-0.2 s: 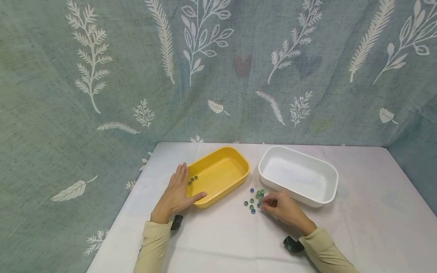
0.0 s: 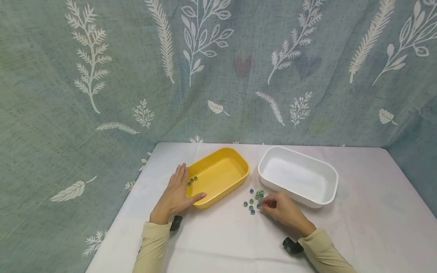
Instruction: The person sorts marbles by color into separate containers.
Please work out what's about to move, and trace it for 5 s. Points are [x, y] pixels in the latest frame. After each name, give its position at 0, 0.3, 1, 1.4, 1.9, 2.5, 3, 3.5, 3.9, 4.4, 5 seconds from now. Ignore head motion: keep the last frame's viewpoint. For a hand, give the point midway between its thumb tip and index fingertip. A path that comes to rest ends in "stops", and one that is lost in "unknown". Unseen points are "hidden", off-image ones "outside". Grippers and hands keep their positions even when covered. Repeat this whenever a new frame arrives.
blue-green glass marble: [259, 206] [259, 206] [259, 206] [259, 205] [258, 201] [253, 187] [240, 172] [229, 165] [224, 162] [218, 162] [212, 165]
right hand: [252, 206] [252, 207] [251, 207] [252, 206] [251, 203] [246, 189] [232, 175] [221, 167] [215, 163] [208, 161] [204, 164]

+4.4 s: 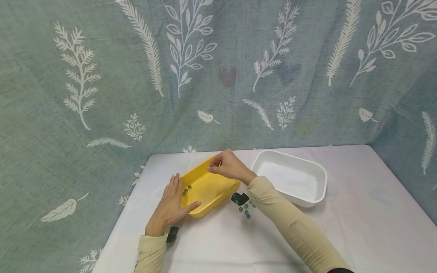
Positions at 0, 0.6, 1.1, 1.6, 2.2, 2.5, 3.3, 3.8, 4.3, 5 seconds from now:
blue-green glass marble: [209, 169] [203, 173] [200, 176] [198, 178] [199, 179] stops
right hand: [201, 170] [197, 172] [195, 176] [194, 178] [193, 178] [194, 177] [210, 172] [232, 185] [247, 196] [250, 201]

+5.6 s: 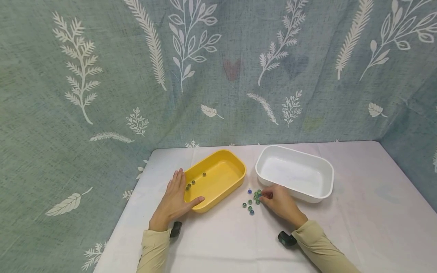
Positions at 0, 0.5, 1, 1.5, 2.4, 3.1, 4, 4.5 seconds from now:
blue-green glass marble: [260, 196] [260, 197] [260, 193] [259, 179] [235, 162] [216, 160] [208, 167] [206, 172]
right hand: [251, 197] [252, 197] [253, 194] [250, 183] [225, 164] [208, 161] [200, 167] [198, 171]

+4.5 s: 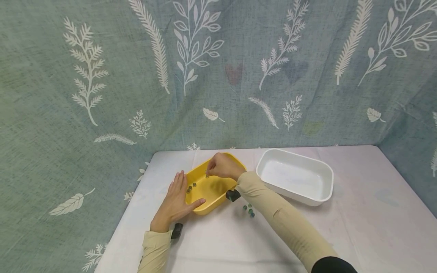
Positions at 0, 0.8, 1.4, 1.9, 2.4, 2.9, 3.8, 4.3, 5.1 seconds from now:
blue-green glass marble: [208, 174] [196, 183] stops
blue-green glass marble: [252, 215] [252, 215] [252, 215] [252, 215] [252, 215] [252, 215] [252, 215] [253, 215] [258, 207]
right hand: [199, 174] [201, 170] [218, 174] [237, 186] [247, 201] [247, 209] [246, 216] [245, 216] [250, 207]

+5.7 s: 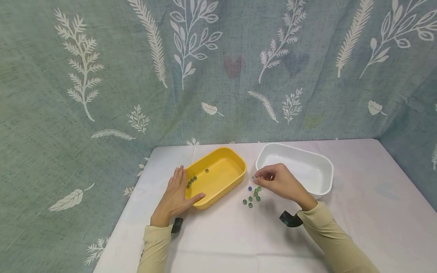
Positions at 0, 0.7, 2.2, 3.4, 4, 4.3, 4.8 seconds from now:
blue-green glass marble: [253, 178] [241, 169] [215, 162] [206, 169] [205, 172] [201, 176] [201, 176]
right hand: [247, 181] [233, 170] [207, 163] [200, 169] stops

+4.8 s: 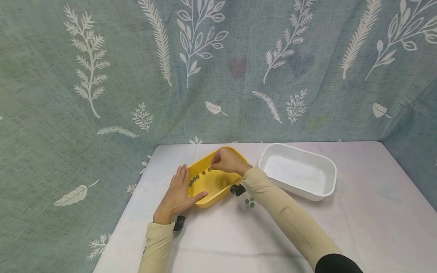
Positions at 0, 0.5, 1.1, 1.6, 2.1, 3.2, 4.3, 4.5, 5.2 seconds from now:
dark blue glass marble: hidden hidden [253, 188] [253, 188] [253, 188] [252, 188] [250, 184] [250, 182] [246, 173]
right hand: [203, 168] [217, 166] [236, 177] [242, 187] [244, 190] [244, 189] [243, 187] [243, 185] [239, 174]

